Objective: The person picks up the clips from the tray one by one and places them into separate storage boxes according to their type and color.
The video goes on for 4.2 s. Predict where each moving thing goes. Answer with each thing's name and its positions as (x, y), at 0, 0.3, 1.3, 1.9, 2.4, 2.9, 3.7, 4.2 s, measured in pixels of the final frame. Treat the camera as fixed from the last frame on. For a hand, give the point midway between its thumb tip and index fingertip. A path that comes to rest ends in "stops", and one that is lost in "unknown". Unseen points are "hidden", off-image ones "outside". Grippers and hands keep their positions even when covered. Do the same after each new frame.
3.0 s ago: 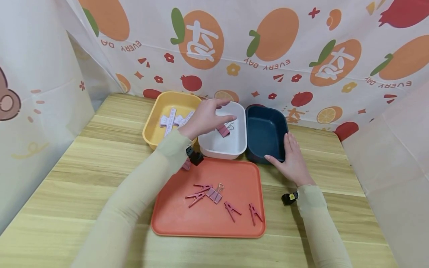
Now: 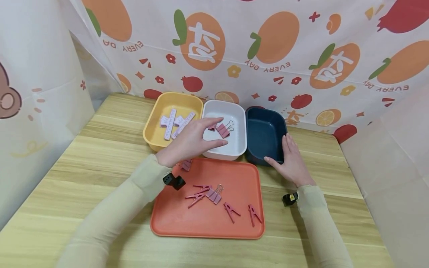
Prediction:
left hand: (214, 131) (211, 135) (200, 154) (191, 165) (187, 168) (186, 169) (179, 167) (181, 169)

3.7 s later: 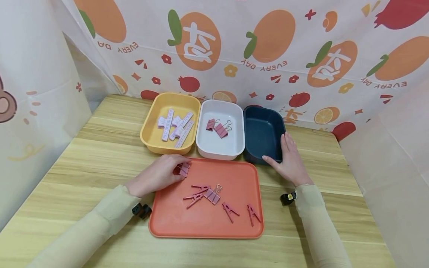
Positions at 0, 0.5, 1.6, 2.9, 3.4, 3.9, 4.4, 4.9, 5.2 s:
pink binder clip: (184, 170) (187, 172) (202, 167) (222, 143) (227, 138) (225, 143) stops
left hand: (177, 169) (179, 170) (195, 165) (215, 142) (220, 137) (221, 134) (222, 132) (222, 137) (221, 141)

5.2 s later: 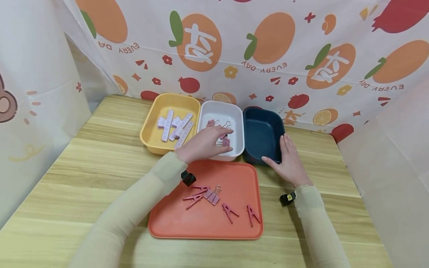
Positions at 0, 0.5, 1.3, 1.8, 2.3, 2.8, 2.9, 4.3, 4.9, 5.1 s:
pink binder clip: (212, 197) (212, 197) (212, 197) (212, 197) (212, 197) (212, 197) (212, 197) (217, 189) (218, 192) (221, 193)
left hand: (221, 141) (221, 142) (219, 147) (218, 160) (215, 170) (216, 175) (215, 176) (213, 188) (212, 193) (214, 194)

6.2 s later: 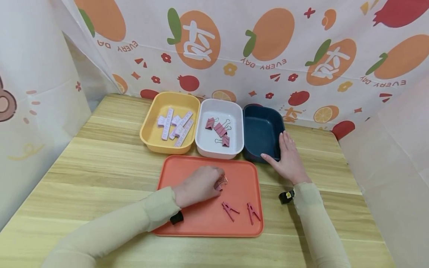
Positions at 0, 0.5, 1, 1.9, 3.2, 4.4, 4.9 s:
pink binder clip: (220, 185) (217, 179) (216, 175) (215, 152) (209, 145) stops
left hand: (211, 188) (210, 180) (209, 175) (208, 155) (204, 131) (204, 149) (200, 170)

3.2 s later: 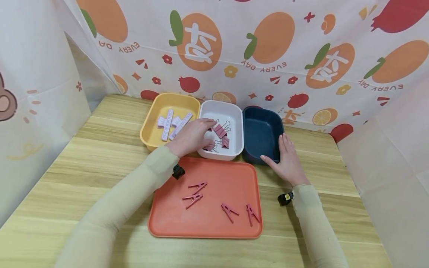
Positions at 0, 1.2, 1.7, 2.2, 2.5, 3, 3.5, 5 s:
dark pink clothespin: (198, 188) (198, 188) (198, 188) (198, 188) (202, 186) (203, 187) (203, 181) (208, 176)
left hand: (204, 132) (204, 150) (200, 171) (193, 188) (194, 192) (193, 191) (193, 185) (199, 178)

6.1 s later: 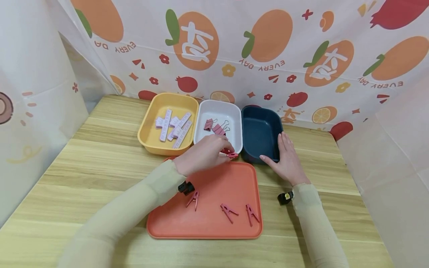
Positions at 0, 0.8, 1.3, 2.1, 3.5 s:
dark pink clothespin: (231, 155) (240, 146) (251, 140) hidden (260, 128)
left hand: (222, 157) (233, 149) (243, 141) (252, 119) (250, 119)

